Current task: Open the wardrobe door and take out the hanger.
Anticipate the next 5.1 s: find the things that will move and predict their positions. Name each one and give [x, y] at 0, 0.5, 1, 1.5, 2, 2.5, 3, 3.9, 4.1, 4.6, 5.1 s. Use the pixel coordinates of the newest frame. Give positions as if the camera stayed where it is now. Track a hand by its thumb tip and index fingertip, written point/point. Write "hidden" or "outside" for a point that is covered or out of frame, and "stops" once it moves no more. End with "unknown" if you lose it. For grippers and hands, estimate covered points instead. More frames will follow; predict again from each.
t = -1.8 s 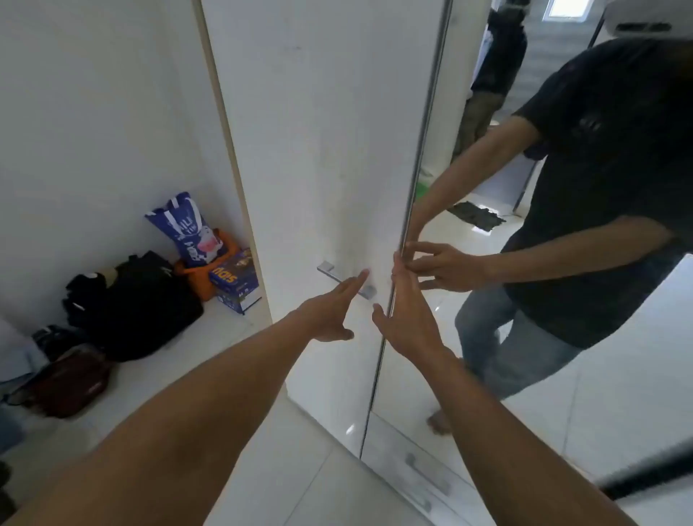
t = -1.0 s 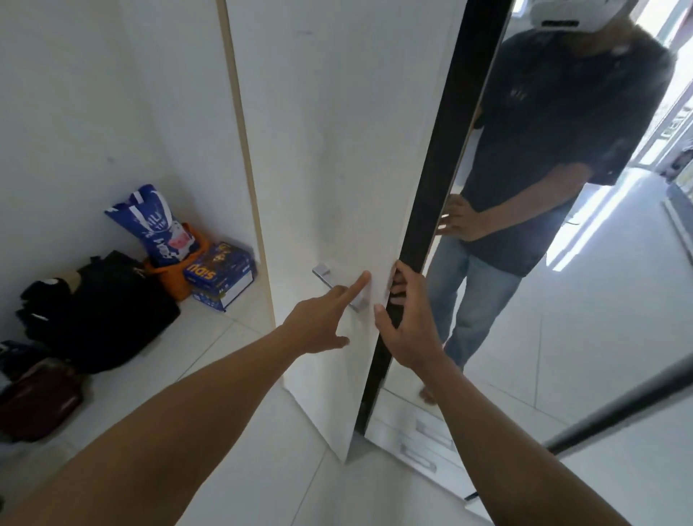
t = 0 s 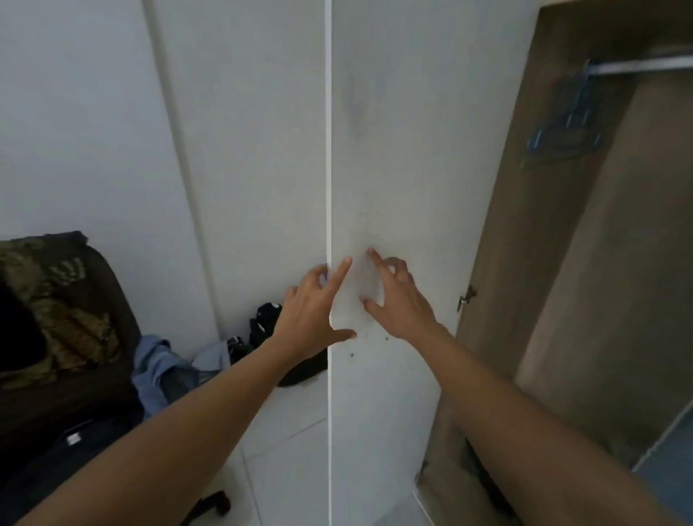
white wardrobe door: [406, 239] [394, 213] [385, 215] [421, 94] stops
blue plastic hanger: [568, 128] [568, 128] [568, 128] [568, 128] [586, 119] [583, 124] [582, 123] [601, 108] [602, 108] [570, 76] [405, 8]
left hand: [356, 337]/[344, 257] [366, 281]/[363, 215] [386, 267]/[381, 209] [566, 157]/[567, 104] [579, 145]/[597, 87] [562, 147]/[585, 92] [556, 139]/[576, 99] [568, 127]/[595, 80] [570, 127]/[592, 81] [535, 108]/[553, 36] [367, 93]/outside
right hand: [360, 294]/[374, 247] [414, 273]/[427, 219] [427, 274]/[429, 224] [551, 162]/[611, 101] [567, 150]/[604, 88] [562, 151]/[595, 94] [563, 154]/[597, 94] [576, 142]/[619, 76] [577, 145]/[621, 74] [541, 122]/[589, 26] [384, 111]/outside

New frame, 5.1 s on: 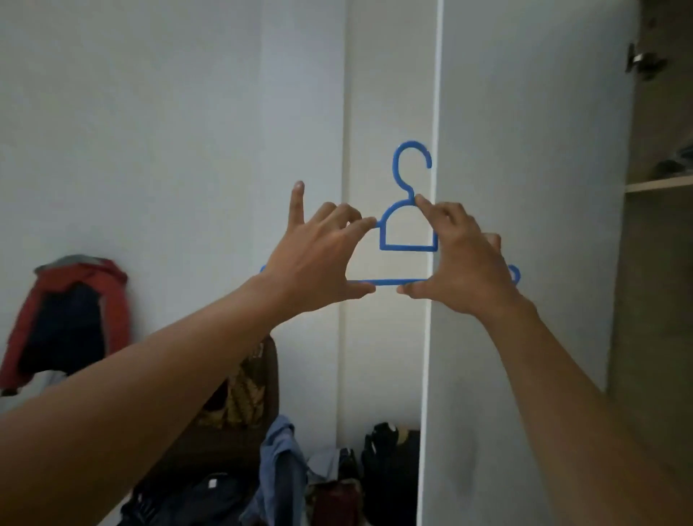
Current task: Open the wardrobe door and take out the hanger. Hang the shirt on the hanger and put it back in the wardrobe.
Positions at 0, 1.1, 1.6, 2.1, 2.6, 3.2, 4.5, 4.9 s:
blue plastic hanger: [407, 245] [224, 349] [237, 331] [266, 315] [265, 312] [269, 308] [265, 310] [271, 314]
brown batik shirt: [238, 396] [238, 396] [238, 396] [238, 396] [250, 381] [250, 385] [254, 392] [255, 394]
left hand: [374, 286]/[373, 218] [209, 367]/[209, 337] [225, 345]/[225, 324] [239, 329]/[234, 318] [237, 337]/[242, 337] [240, 334]/[240, 326] [243, 348]/[240, 337] [239, 324]/[240, 323]
right hand: [396, 291]/[419, 196] [225, 370]/[233, 326] [237, 348]/[244, 316] [260, 327]/[273, 304] [261, 325]/[272, 303] [264, 321]/[277, 299] [261, 323]/[274, 301] [265, 326]/[279, 305]

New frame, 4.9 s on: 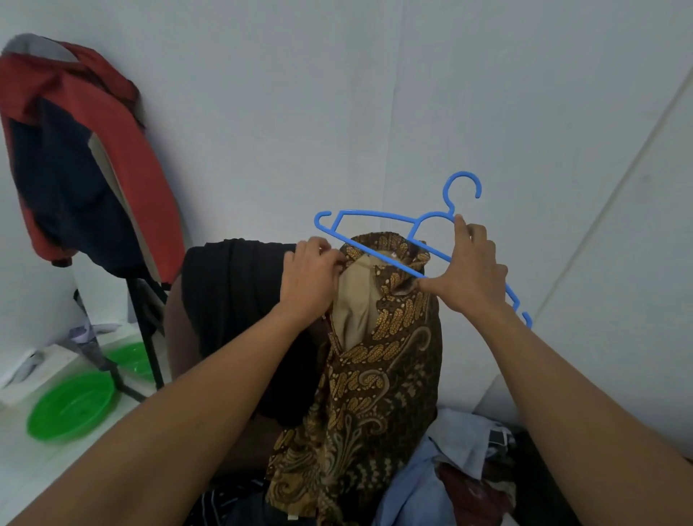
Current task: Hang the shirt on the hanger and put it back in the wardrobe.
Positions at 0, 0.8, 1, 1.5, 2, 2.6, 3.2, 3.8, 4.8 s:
blue plastic hanger: [431, 247] [533, 243] [551, 147] outside hidden hidden hidden hidden hidden
brown batik shirt: [368, 380] [365, 358] [360, 310] [346, 194] outside outside outside outside [176, 44]
left hand: [339, 261]/[340, 254] [349, 220]/[360, 175] [383, 103]/[397, 59] unknown
right hand: [411, 283]/[458, 218] [508, 294]/[578, 189] [508, 217]/[630, 71] outside unknown

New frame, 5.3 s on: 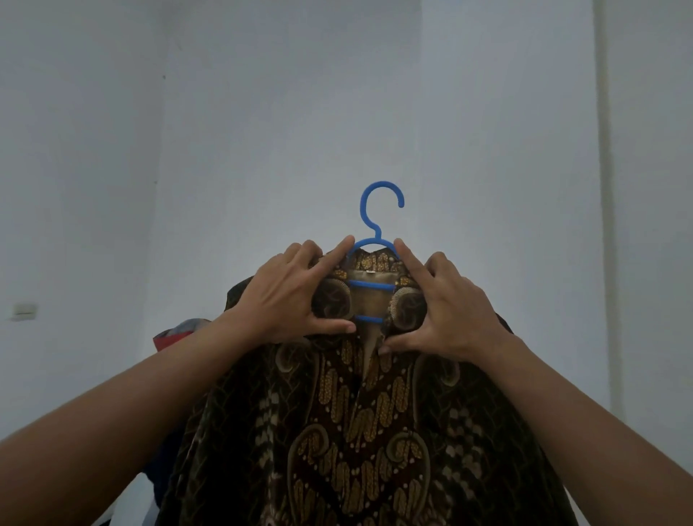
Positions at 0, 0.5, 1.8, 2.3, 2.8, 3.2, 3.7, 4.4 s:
blue plastic hanger: [372, 284] [370, 319] hidden hidden hidden hidden hidden hidden
brown batik shirt: [363, 412] [364, 461] hidden hidden hidden hidden hidden hidden
left hand: [356, 324]/[346, 235] [356, 367]/[349, 263] unknown
right hand: [379, 347]/[401, 236] [373, 368]/[400, 269] unknown

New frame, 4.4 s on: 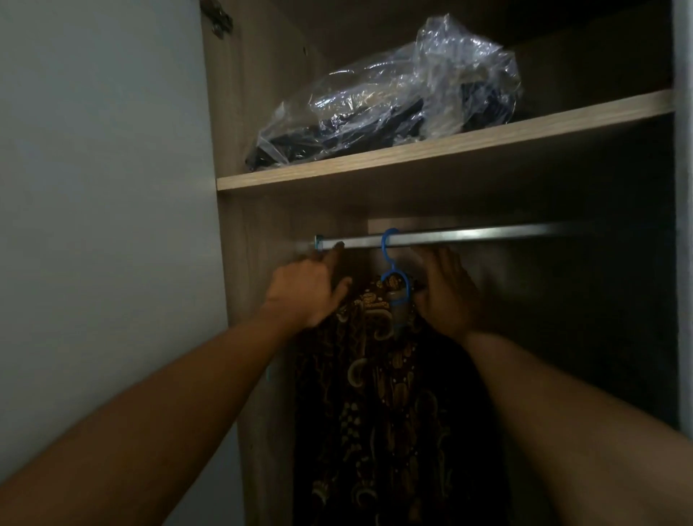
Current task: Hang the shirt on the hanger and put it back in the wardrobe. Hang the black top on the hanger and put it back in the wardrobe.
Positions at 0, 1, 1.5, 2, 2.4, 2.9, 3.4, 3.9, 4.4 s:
teal wire hanger: [318, 252] [325, 296] [326, 293] [298, 289] [235, 327] outside hidden hidden hidden
left hand: [352, 273]/[338, 237] [333, 329]/[319, 263] [311, 323]/[306, 278] [283, 324]/[284, 271] [202, 390]/[215, 290] outside unknown
right hand: [418, 292]/[412, 248] [336, 309]/[327, 282] [327, 338]/[321, 270] [286, 352]/[292, 248] [240, 395]/[254, 256] [111, 472]/[83, 176] unknown

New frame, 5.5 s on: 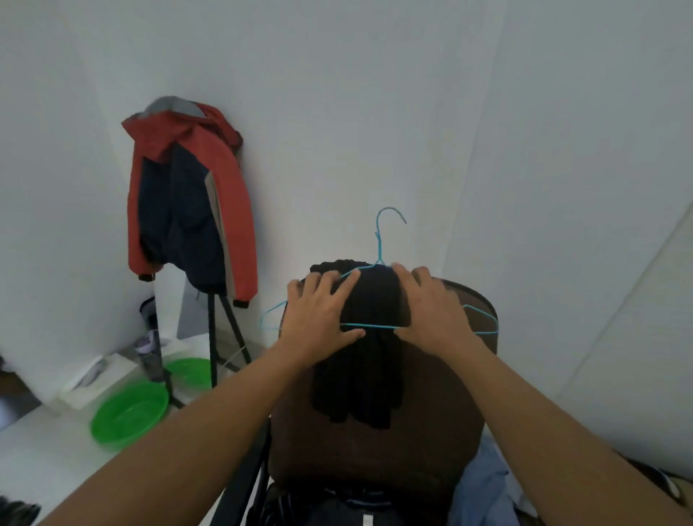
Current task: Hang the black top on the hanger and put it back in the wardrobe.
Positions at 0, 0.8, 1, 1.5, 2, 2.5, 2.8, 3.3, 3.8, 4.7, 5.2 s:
teal wire hanger: [378, 298] [404, 249] [400, 249] [401, 245] [395, 246] [398, 245] [403, 248] [410, 247] [423, 251] [495, 67] outside
black top: [363, 347] [352, 345] [344, 351] [346, 350] [344, 352] [337, 356] [335, 354] [334, 353] [331, 367] [368, 206] [391, 127]
left hand: [363, 331]/[351, 268] [335, 341]/[349, 316] [333, 352]/[347, 327] [350, 298]/[340, 262] [347, 313]/[335, 276] [342, 310]/[332, 282] [333, 271]/[322, 262] [333, 265]/[328, 261] [302, 278]/[314, 285] [379, 48]/[419, 28] outside
right hand: [396, 331]/[396, 265] [387, 276]/[421, 225] [382, 275]/[418, 225] [384, 273]/[419, 221] [379, 273]/[413, 222] [386, 277]/[415, 223] [393, 279]/[420, 226] [399, 278]/[430, 224] [411, 285]/[443, 227] [488, 149]/[550, 2] [471, 23]/outside

